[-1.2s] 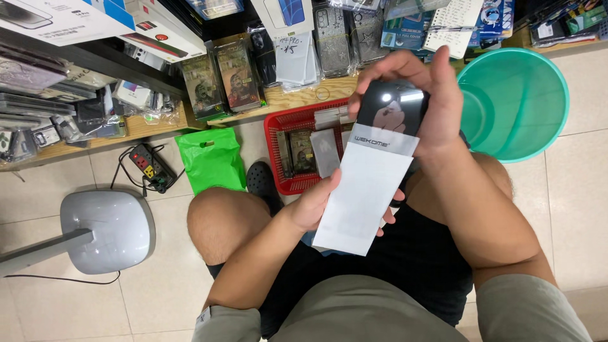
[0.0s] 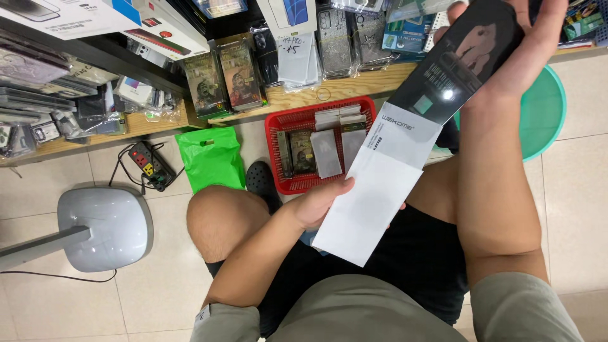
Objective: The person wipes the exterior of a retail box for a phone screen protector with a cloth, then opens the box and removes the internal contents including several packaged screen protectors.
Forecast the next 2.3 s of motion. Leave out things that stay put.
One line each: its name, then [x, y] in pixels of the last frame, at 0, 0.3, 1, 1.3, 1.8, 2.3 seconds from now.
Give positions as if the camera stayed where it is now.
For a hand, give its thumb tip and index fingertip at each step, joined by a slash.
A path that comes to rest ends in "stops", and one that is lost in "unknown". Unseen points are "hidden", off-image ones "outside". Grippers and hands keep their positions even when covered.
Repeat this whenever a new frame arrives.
white paper sleeve: [376, 184] [374, 181] [357, 176] [337, 160] [324, 197] [289, 168]
black screen protector with gorilla print: [457, 63] [450, 63] [467, 52] [388, 128] [358, 175] [300, 130]
left hand: [352, 180]/[397, 186] [352, 183]/[397, 177] [335, 174]/[385, 156] [326, 151]/[357, 144] [327, 151]/[351, 147] [262, 123]/[286, 108]
right hand: outside/[492, 1] outside outside [463, 33]/[405, 69] [373, 76]/[342, 107] [341, 106]/[331, 111]

